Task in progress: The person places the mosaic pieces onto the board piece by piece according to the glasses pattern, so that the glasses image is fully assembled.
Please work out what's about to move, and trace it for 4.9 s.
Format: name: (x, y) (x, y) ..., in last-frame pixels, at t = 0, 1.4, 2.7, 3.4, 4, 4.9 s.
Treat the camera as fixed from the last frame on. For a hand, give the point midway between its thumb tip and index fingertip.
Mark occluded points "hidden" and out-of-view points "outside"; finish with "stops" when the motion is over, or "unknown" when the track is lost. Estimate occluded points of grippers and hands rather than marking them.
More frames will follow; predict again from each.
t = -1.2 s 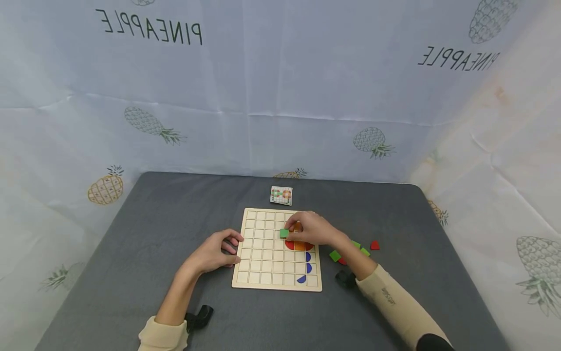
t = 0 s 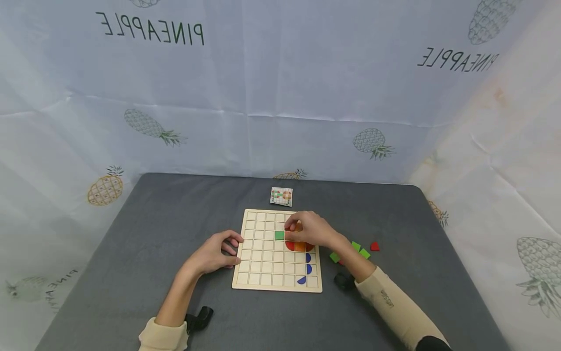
mint green square tile: hidden (339, 238) (320, 231) (284, 233) (272, 238) (270, 238)
right hand: (285, 236) (339, 242) (321, 235) (285, 237) (273, 242) (282, 235)

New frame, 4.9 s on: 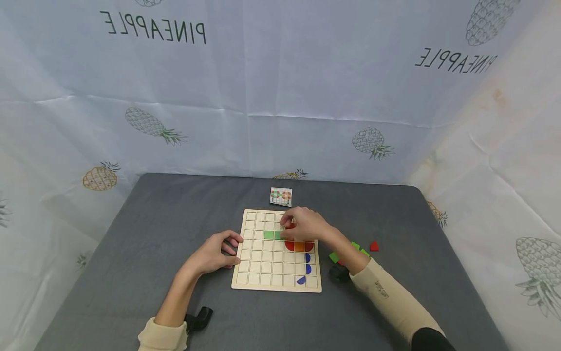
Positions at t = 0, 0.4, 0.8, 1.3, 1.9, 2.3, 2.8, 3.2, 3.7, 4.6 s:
red quarter-circle tile: (345, 253) (345, 253) (345, 253) (345, 253) (343, 243) (343, 244) (343, 244) (342, 244) (332, 238) (288, 224)
right hand: (280, 234) (299, 236) (319, 243) (342, 254) (343, 247) (345, 249) (344, 249) (343, 248) (330, 243) (286, 229)

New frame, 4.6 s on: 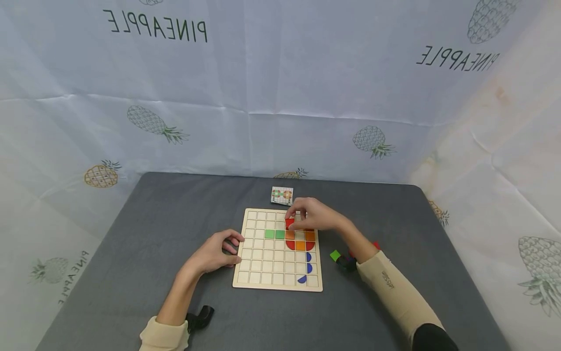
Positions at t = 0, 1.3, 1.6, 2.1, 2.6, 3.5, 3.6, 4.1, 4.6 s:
red quarter-circle tile: (289, 222) (269, 222) stops
right hand: (287, 227) (267, 223) (266, 223) (269, 224) (290, 225) (344, 243) (349, 244) (354, 246) (358, 246)

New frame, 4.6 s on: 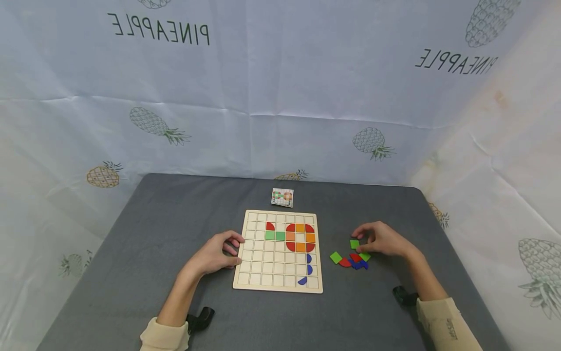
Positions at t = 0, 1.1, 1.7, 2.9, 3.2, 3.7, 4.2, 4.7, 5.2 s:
lime green square tile: (355, 244) (343, 234) (310, 223) (263, 225) stops
right hand: (357, 247) (348, 240) (311, 227) (262, 228) (261, 230) (261, 230) (278, 228) (307, 231) (346, 239)

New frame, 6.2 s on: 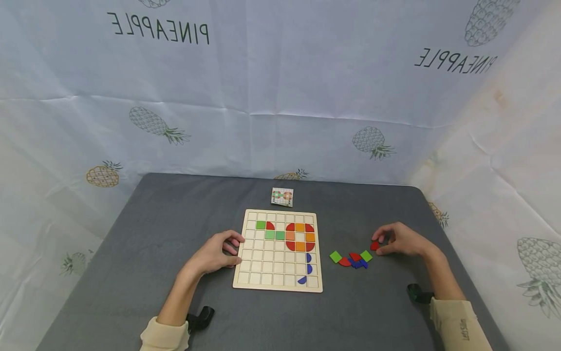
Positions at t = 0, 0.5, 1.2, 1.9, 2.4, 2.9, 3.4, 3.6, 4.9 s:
red quarter-circle tile: (374, 245) (374, 245) (345, 235) (305, 223) (285, 218) (263, 216) (251, 223) stops
right hand: (378, 250) (379, 249) (348, 239) (306, 227) (285, 221) (263, 219) (250, 226) (250, 227) (296, 224)

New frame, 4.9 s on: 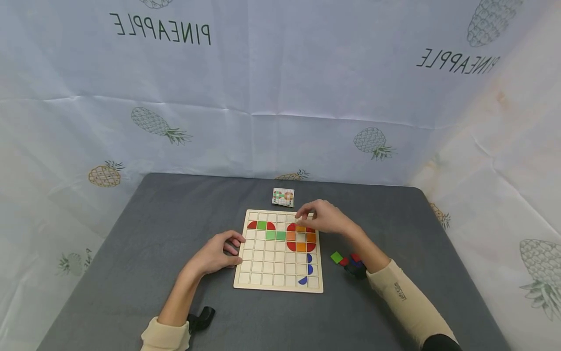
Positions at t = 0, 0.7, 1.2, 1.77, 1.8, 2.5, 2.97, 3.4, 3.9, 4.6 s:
lime green square tile: (337, 257) (337, 257) (335, 251) (336, 250) (335, 250) (313, 236) (281, 231) (257, 232) (251, 233) (251, 234)
right hand: (297, 224) (335, 258) (335, 256) (339, 254) (339, 254) (313, 241) (281, 236) (257, 236) (249, 238) (273, 234)

